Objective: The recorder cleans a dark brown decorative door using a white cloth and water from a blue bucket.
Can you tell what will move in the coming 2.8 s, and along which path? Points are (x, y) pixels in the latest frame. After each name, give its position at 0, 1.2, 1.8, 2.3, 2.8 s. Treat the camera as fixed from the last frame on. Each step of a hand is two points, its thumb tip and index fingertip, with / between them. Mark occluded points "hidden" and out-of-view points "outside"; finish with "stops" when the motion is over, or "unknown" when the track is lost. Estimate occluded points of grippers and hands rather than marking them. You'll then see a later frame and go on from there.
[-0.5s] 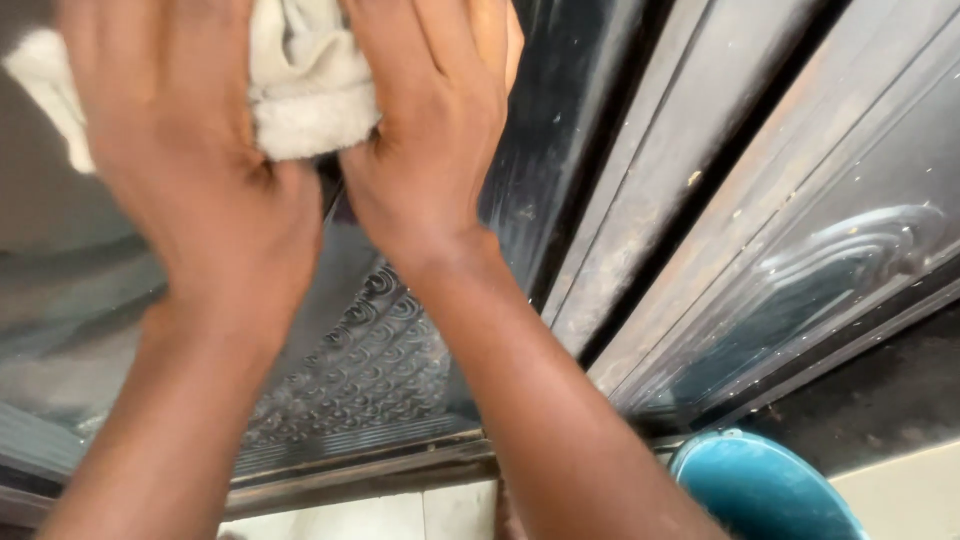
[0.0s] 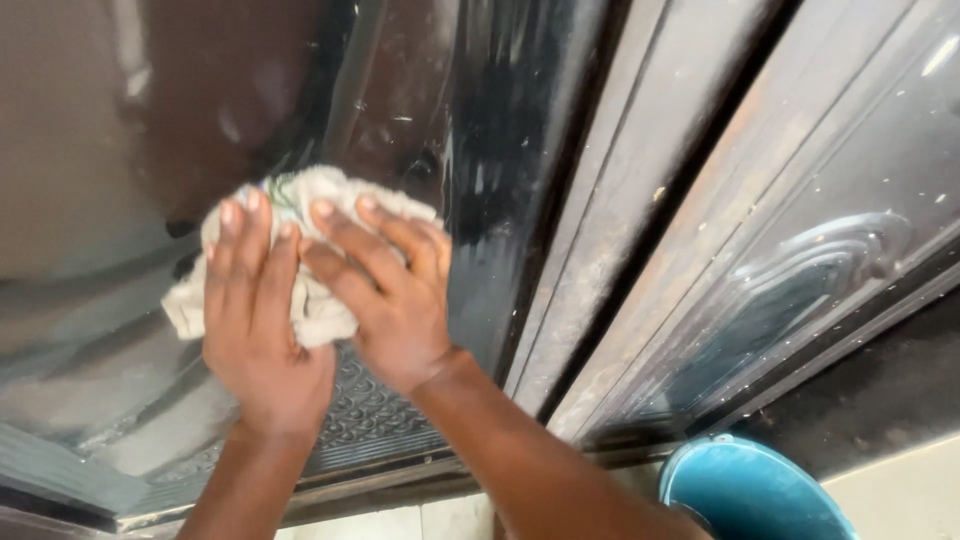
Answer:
white cloth with floral print: (307, 252) (370, 250) (424, 109) (429, 202) (603, 100)
left hand: (322, 272)/(290, 227) (391, 263)/(371, 226) (438, 134)/(430, 90) (435, 219)/(420, 182) (610, 128)/(604, 70)
right hand: (325, 276)/(307, 248) (386, 268)/(386, 237) (435, 126)/(442, 116) (424, 227)/(437, 192) (573, 128)/(609, 83)

